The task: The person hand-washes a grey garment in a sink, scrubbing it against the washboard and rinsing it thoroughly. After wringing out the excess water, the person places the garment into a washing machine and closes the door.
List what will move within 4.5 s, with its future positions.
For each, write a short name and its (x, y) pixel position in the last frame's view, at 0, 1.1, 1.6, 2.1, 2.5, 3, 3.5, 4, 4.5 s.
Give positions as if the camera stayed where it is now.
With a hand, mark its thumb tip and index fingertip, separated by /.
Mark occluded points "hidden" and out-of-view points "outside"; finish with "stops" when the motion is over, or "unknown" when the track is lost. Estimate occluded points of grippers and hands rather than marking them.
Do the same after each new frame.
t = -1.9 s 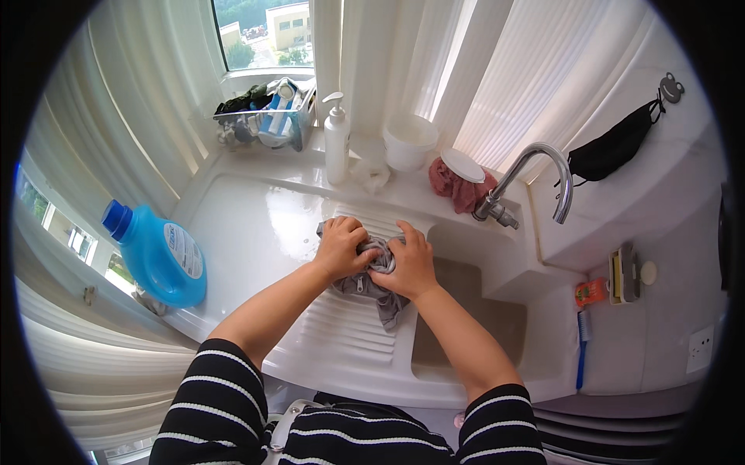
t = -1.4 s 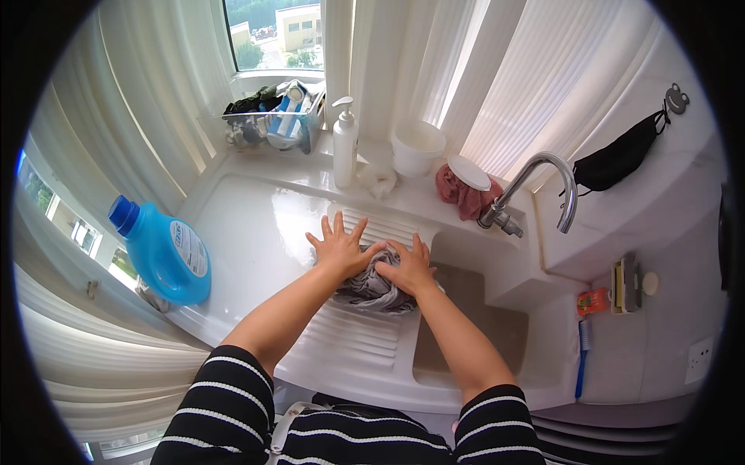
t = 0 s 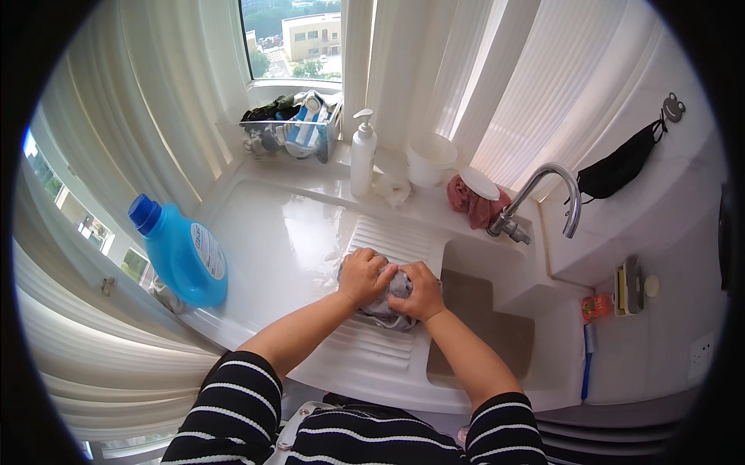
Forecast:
grey garment: (389, 296) (394, 284) (398, 289) (392, 281) (395, 283) (391, 297) (389, 300) (381, 322) (380, 318)
left hand: (392, 275)/(382, 270) (398, 271)/(381, 262) (396, 272)/(382, 257) (394, 263)/(384, 257) (397, 270)/(379, 262) (393, 291)/(378, 282) (393, 296)/(378, 286) (388, 307)/(373, 298) (388, 318)/(379, 302)
right hand: (389, 302)/(399, 277) (396, 286)/(411, 271) (395, 284)/(414, 261) (391, 288)/(410, 248) (384, 299)/(398, 264) (385, 312)/(399, 289) (385, 318)/(400, 287) (381, 328)/(391, 303) (382, 333)/(393, 309)

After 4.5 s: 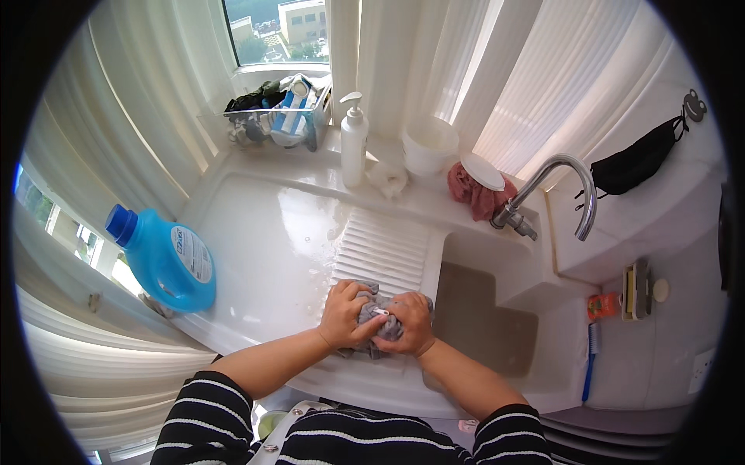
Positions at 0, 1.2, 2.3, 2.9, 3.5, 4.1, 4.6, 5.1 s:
grey garment: (375, 319) (382, 274) (385, 278) (388, 285) (403, 292) (401, 306) (404, 271) (414, 273)
left hand: (383, 319)/(373, 301) (385, 253)/(375, 248) (395, 264)/(380, 247) (391, 254)/(376, 260) (334, 260)/(336, 272) (374, 299)/(410, 277) (336, 156)/(364, 151) (320, 193)/(344, 184)
right hand: (377, 334)/(389, 309) (384, 287)/(400, 262) (384, 279)/(395, 254) (391, 275)/(403, 260) (464, 293)/(430, 299) (405, 344)/(444, 297) (462, 297)/(465, 283) (493, 215)/(492, 200)

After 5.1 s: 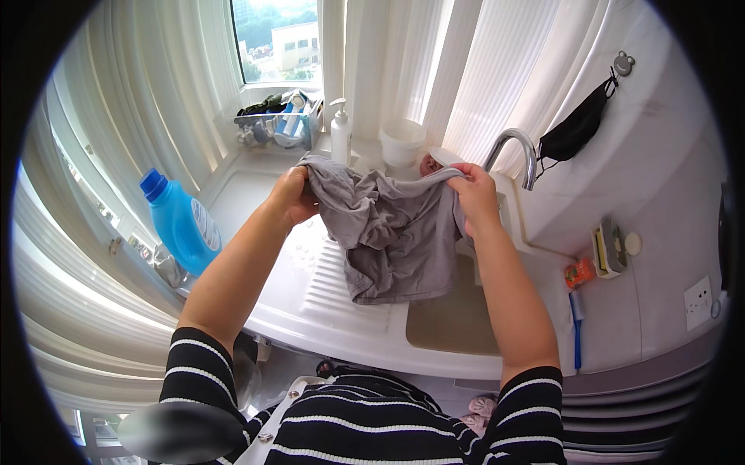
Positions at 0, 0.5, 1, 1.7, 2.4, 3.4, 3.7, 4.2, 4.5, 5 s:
grey garment: (389, 230) (373, 222) (382, 210) (371, 255) (360, 280) (367, 266) (373, 266) (372, 263) (366, 289) (366, 279)
left hand: (315, 169)/(333, 165) (375, 165)/(370, 148) (375, 213)/(383, 175) (352, 273)/(346, 262) (361, 274)/(352, 264) (367, 255)/(359, 232) (377, 225)/(366, 213) (376, 231)/(365, 229) (372, 267)/(360, 263) (371, 265)/(362, 252)
right hand: (448, 179)/(447, 169) (410, 193)/(407, 196) (416, 180)/(388, 176) (404, 215)/(409, 209) (358, 299)/(367, 267) (374, 281)/(391, 225) (373, 243)/(387, 227) (374, 246)/(389, 234) (367, 283)/(378, 268) (369, 284)/(380, 263)

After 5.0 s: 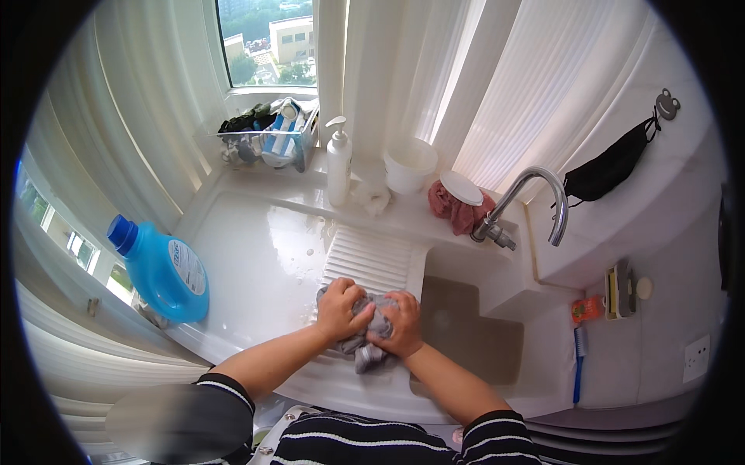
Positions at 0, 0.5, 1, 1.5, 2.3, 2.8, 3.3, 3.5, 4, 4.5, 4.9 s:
grey garment: (367, 325) (372, 301) (368, 304) (372, 310) (370, 321) (375, 316) (371, 310) (368, 324) (368, 335) (372, 329) (369, 334)
left hand: (373, 311)/(363, 297) (371, 296)/(354, 294) (376, 301)/(361, 294) (377, 312)/(365, 297) (372, 319)/(361, 298) (376, 317)/(359, 307) (375, 321)/(357, 286) (376, 308)/(364, 301) (375, 324)/(361, 322) (376, 336)/(365, 321) (375, 349)/(366, 327)
right hand: (370, 330)/(382, 309) (374, 318)/(391, 307) (366, 318)/(378, 295) (371, 326)/(381, 298) (374, 338)/(382, 298) (370, 336)/(387, 293) (372, 333)/(386, 311) (373, 324)/(385, 314) (366, 347)/(378, 320) (371, 349)/(384, 327) (369, 364)/(376, 324)

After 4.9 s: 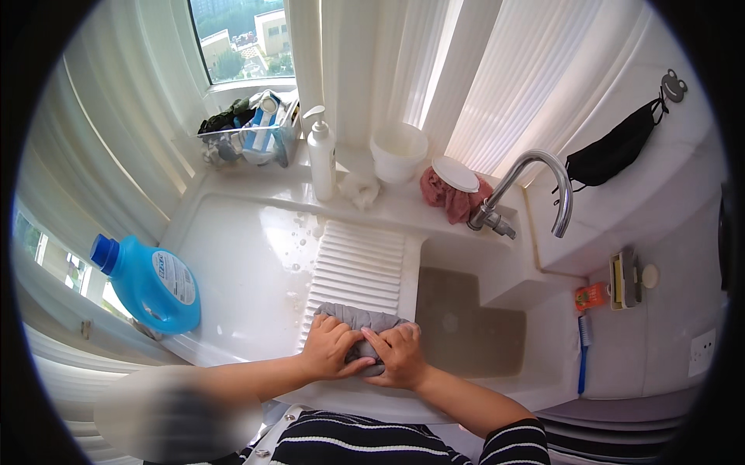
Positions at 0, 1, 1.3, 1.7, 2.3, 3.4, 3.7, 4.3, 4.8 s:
grey garment: (363, 334) (368, 333) (359, 307) (364, 336) (365, 324) (362, 306) (362, 349) (362, 337) (370, 340)
left hand: (371, 350)/(360, 327) (374, 343)/(357, 322) (369, 265)/(356, 261) (371, 306)/(359, 304) (364, 283)/(352, 286) (369, 276)/(356, 274) (367, 341)/(352, 333) (355, 341)/(336, 346) (369, 364)/(355, 343)
right hand: (366, 365)/(370, 323) (366, 360)/(378, 330) (369, 281)/(382, 269) (372, 322)/(387, 310) (372, 314)/(388, 301) (363, 308)/(374, 275) (367, 366)/(376, 325) (367, 361)/(382, 360) (355, 374)/(364, 342)

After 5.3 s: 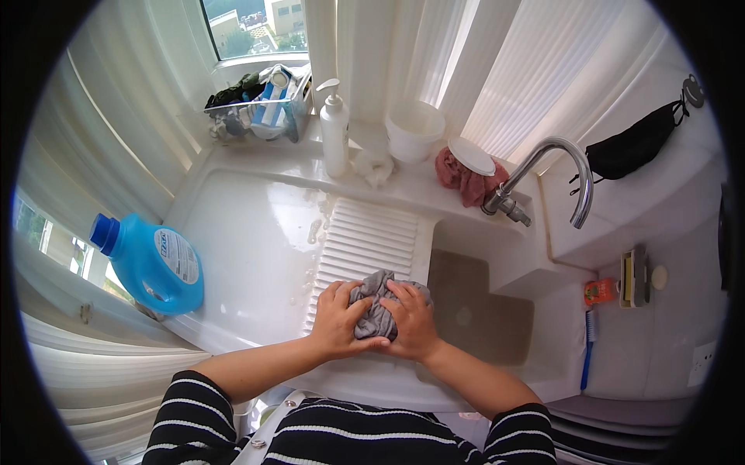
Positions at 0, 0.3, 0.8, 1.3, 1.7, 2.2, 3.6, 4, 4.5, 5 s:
grey garment: (377, 306) (377, 293) (379, 304) (478, 324) (482, 316) (454, 298) (535, 307) (479, 316) (457, 302) (456, 299)
left hand: (386, 336)/(371, 297) (383, 287)/(371, 283) (379, 271)/(371, 271) (443, 269)/(437, 290) (435, 265)/(433, 270) (444, 320)/(440, 290) (480, 291)/(474, 293) (456, 259)/(442, 256) (448, 309)/(444, 282) (442, 291)/(437, 277)
right hand: (372, 338)/(383, 297) (373, 312)/(390, 284) (371, 309)/(399, 291) (503, 309)/(490, 319) (505, 317)/(512, 317) (442, 325)/(450, 287) (594, 290)/(600, 283) (529, 336)/(537, 324) (449, 332)/(457, 293) (457, 316)/(460, 300)

